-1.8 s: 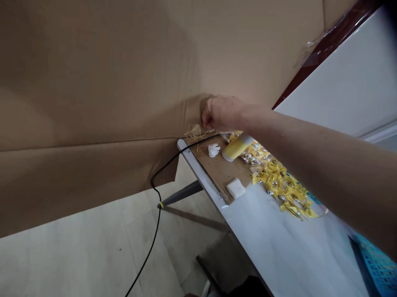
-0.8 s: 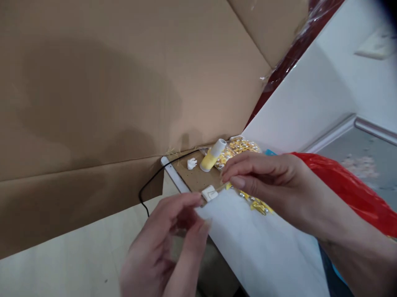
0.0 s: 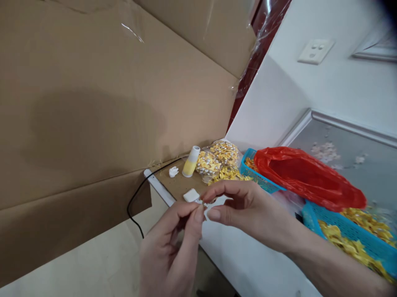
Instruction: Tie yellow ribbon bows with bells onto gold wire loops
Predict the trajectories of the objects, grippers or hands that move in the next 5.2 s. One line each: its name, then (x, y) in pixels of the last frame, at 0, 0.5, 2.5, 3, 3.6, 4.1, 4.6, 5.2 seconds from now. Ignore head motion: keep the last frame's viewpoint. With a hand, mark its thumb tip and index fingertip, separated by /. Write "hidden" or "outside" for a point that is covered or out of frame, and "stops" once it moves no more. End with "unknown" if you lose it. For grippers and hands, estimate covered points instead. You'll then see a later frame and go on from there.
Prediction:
short yellow thread piece: (208, 205) (198, 205) hidden hidden hidden hidden hidden hidden
short yellow thread strand: hidden hidden hidden (174, 161) (167, 181) (208, 187) (295, 236) (341, 259)
left hand: (199, 213)/(207, 220) (181, 207)/(188, 224) unknown
right hand: (203, 212)/(205, 205) (198, 194)/(207, 201) unknown

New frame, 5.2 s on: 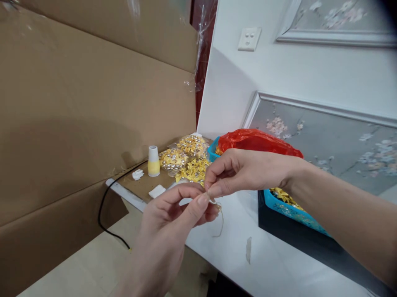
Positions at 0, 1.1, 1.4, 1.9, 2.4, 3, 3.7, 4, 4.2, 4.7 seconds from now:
short yellow thread strand: (220, 211) (216, 213) (217, 215) (217, 217) (218, 220) (216, 227) (218, 224) (215, 235) (217, 233) (215, 219)
left hand: (209, 193)/(210, 200) (207, 197)/(205, 204) (208, 197)/(206, 204) (208, 201)/(204, 210) (208, 201)/(204, 212) (210, 208)/(203, 219) (203, 204)/(199, 214) (208, 204)/(206, 213) (208, 204)/(205, 213) (205, 202)/(203, 211)
right hand: (206, 200)/(212, 201) (204, 207)/(211, 208) (202, 208)/(212, 211) (203, 208)/(213, 213) (200, 209)/(214, 213) (203, 215)/(216, 218) (205, 200)/(212, 206) (208, 214)/(215, 210) (212, 202)/(218, 211) (210, 203)/(217, 210)

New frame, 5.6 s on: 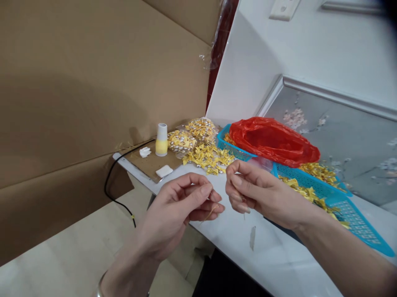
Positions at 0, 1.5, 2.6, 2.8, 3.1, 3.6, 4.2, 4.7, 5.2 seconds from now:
short yellow thread strand: (244, 213) (224, 209) (245, 233) (247, 232) (253, 231) (250, 233) (251, 235) (277, 202) hidden
left hand: (215, 184)/(213, 192) (205, 185)/(202, 188) (146, 135)/(144, 131) (148, 136)/(147, 132) (150, 133)/(146, 131) (145, 144)/(145, 139) (148, 145)/(148, 140) (184, 124)/(184, 124) unknown
right hand: (230, 175)/(231, 183) (224, 181)/(229, 187) (233, 196)/(237, 214) (233, 198)/(238, 215) (236, 199)/(242, 217) (234, 200)/(239, 217) (232, 202)/(238, 219) (279, 190)/(277, 201) unknown

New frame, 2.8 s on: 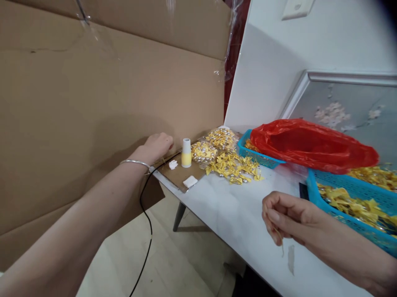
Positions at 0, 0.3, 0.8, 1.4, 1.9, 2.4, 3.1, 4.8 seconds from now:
short yellow thread strand: (282, 245) (289, 244) (285, 246) (287, 249) (316, 214) hidden hidden hidden
left hand: (177, 148)/(175, 143) (178, 144)/(174, 143) (174, 154)/(174, 150) (177, 155)/(177, 150) (208, 136)/(207, 135) unknown
right hand: (262, 207)/(269, 225) (266, 208)/(275, 228) (264, 209)/(271, 228) (262, 211)/(270, 229) (317, 201)/(316, 213) unknown

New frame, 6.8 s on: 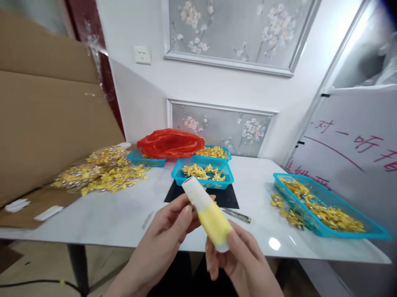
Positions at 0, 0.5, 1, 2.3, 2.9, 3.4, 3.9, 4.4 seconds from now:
white cone spool of yellow thread: (208, 214) (192, 221) (183, 228) (146, 192) (163, 199) (169, 209) (147, 202) (157, 209)
left hand: (193, 204)/(206, 196) (187, 208)/(197, 204) (185, 216)/(193, 212) (149, 185)/(160, 180) (161, 185)/(180, 179) (176, 201)/(181, 193) (155, 192)/(158, 184) (169, 199)/(181, 196)
right hand: (226, 232)/(207, 231) (211, 229)/(190, 241) (198, 227)/(192, 238) unknown

